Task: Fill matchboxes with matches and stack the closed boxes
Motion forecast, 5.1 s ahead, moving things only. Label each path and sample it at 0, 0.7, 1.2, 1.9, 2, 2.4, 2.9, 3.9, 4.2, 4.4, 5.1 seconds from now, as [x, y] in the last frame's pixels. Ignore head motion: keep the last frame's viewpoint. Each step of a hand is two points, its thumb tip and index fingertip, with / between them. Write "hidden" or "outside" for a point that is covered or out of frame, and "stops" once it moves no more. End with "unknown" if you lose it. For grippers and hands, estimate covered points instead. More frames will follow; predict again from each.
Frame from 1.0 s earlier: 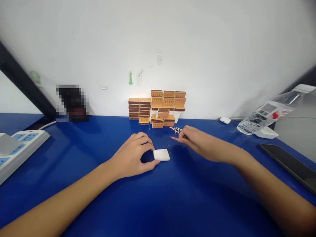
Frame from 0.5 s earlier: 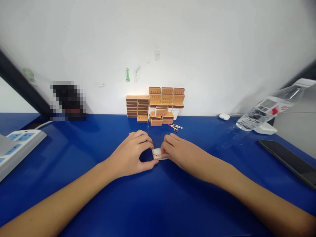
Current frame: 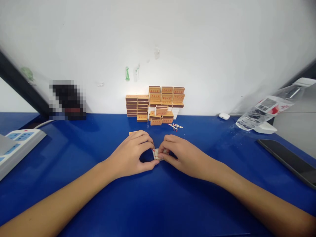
red-tipped wooden match: [175, 127] [175, 127] [176, 128] [162, 153] [162, 153] [162, 152] [162, 151] [160, 145] [164, 145] [164, 147] [163, 154]
red-tipped wooden match: hidden hidden hidden hidden hidden [159, 150] [158, 149] [150, 138] [152, 138] [152, 138] [155, 141]
left hand: [158, 161]/[155, 154] [160, 162]/[158, 155] [160, 163]/[158, 156] [159, 161]/[157, 154] [160, 162]/[158, 153] [157, 154]/[159, 154] [155, 152]/[156, 152] [146, 138]/[146, 140] [147, 139]/[148, 141] [149, 140]/[149, 142] [149, 142]/[151, 144]
right hand: [159, 155]/[162, 157] [177, 127]/[178, 129] [176, 130]/[177, 131] [165, 152]/[168, 156] [165, 153]/[167, 156] [164, 152]/[168, 155] [163, 152]/[167, 155] [164, 147]/[165, 150] [169, 146]/[169, 150] [171, 148]/[170, 152] [166, 153]/[164, 156]

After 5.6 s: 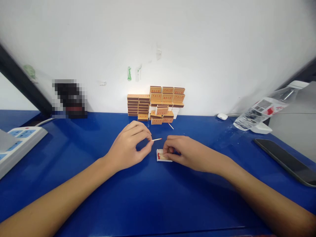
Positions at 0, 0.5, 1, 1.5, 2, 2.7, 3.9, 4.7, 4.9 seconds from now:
red-tipped wooden match: [157, 140] [157, 141] [157, 141] [157, 140] [157, 140] [155, 137] [169, 140] [165, 155] hidden
left hand: [151, 141]/[153, 143] [152, 142]/[153, 144] [152, 142]/[153, 144] [152, 142]/[153, 143] [152, 141]/[153, 143] [152, 139]/[152, 141] [167, 160]/[163, 146] [163, 162]/[160, 155] [163, 159]/[161, 152]
right hand: [167, 153]/[167, 156] [167, 155]/[171, 160] [166, 156]/[169, 159] [167, 156]/[171, 160] [163, 157]/[167, 160] [166, 147]/[169, 150] [164, 144]/[167, 144] [167, 156]/[167, 158] [173, 135]/[174, 138]

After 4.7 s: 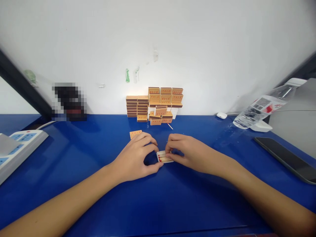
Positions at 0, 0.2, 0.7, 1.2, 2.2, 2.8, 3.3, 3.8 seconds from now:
white matchbox tray: [165, 157] [165, 154] [163, 152] [161, 151] [166, 142] [167, 137] hidden hidden
orange matchbox sleeve: [135, 134] [135, 134] [135, 134] [138, 135] [153, 140] [157, 136] [153, 134] [141, 124]
red-tipped wooden match: [170, 126] [170, 126] [171, 129] [161, 150] hidden hidden hidden hidden
left hand: [162, 163]/[159, 156] [162, 159]/[160, 152] [160, 157]/[157, 152] [148, 145]/[144, 131] [153, 146]/[154, 133] [154, 144]/[150, 130] [156, 145]/[152, 131] [142, 129]/[140, 122]
right hand: [166, 156]/[167, 158] [172, 135]/[173, 139] [174, 130]/[176, 133] [165, 157]/[163, 146] [169, 147]/[163, 138] [168, 144]/[166, 137] [159, 152]/[156, 126] [170, 137]/[163, 131]

